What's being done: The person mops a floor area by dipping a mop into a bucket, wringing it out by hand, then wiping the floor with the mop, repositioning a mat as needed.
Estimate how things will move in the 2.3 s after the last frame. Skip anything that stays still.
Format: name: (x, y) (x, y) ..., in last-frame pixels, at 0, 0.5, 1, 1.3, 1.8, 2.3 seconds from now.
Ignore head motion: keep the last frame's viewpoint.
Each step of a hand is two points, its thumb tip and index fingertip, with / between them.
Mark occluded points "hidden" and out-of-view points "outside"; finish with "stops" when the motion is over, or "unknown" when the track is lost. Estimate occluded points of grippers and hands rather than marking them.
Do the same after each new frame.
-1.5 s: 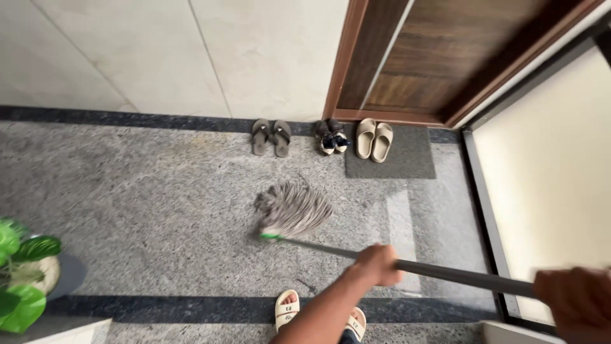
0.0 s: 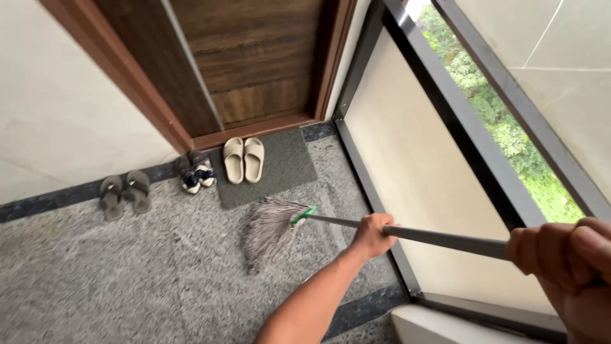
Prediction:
gray string mop with long handle: (346, 223) (405, 144) (395, 80) (383, 128) (405, 191) outside
left hand: (398, 226)/(387, 231) (489, 125)/(471, 137) (463, 84)/(449, 88) (416, 153)/(404, 151) (435, 218)/(425, 213) (448, 335)/(437, 327)

